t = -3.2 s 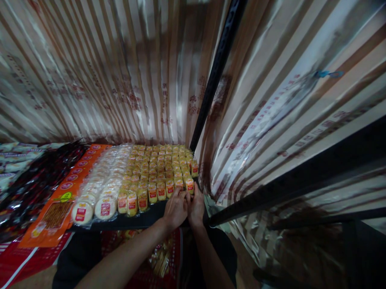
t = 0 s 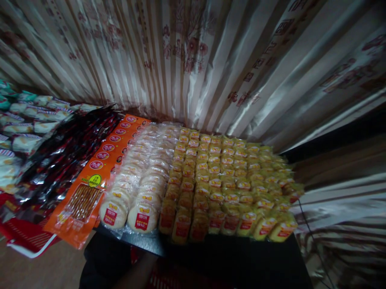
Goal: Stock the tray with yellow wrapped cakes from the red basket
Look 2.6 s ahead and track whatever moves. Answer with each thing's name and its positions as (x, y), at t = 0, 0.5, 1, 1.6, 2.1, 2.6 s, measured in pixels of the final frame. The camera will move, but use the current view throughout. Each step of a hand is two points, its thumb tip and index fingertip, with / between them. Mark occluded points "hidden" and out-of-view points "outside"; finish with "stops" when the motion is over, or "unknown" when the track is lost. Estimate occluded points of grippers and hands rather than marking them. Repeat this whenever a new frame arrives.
yellow wrapped cake with red label: hidden hidden hidden outside outside (379, 233)

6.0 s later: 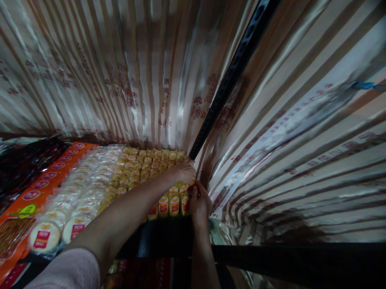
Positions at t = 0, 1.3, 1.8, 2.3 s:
left hand: (191, 180)/(191, 178) (195, 184)/(199, 183) outside outside
right hand: (196, 186)/(196, 181) (195, 196)/(192, 189) stops

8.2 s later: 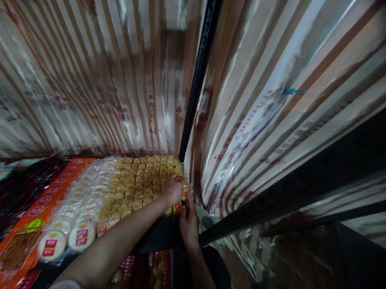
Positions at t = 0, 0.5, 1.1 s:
left hand: (182, 188)/(187, 185) (182, 186)/(185, 181) (172, 178)/(178, 170)

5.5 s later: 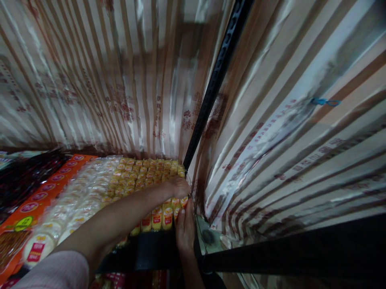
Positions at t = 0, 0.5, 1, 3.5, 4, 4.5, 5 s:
yellow wrapped cake with red label: hidden hidden hidden hidden outside outside (178, 223)

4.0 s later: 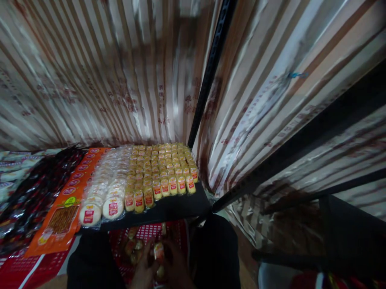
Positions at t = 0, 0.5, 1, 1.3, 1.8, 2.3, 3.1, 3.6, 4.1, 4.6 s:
yellow wrapped cake with red label: (159, 252) (180, 226) (195, 178) (203, 175) (203, 179) (202, 180) (199, 180) stops
left hand: (165, 259)/(163, 241) (174, 217)/(169, 211) (187, 175)/(185, 169) (197, 175)/(198, 168) (197, 178)/(197, 173) (196, 177)/(198, 171) (188, 202)/(196, 196) (188, 205)/(195, 195) (184, 202)/(189, 191) unknown
right hand: (163, 256)/(160, 241) (189, 225)/(184, 212) (188, 199)/(189, 186) (188, 201)/(189, 186) (191, 199)/(190, 189) (196, 195)/(196, 181) (197, 195)/(196, 182) (196, 194)/(196, 182) stops

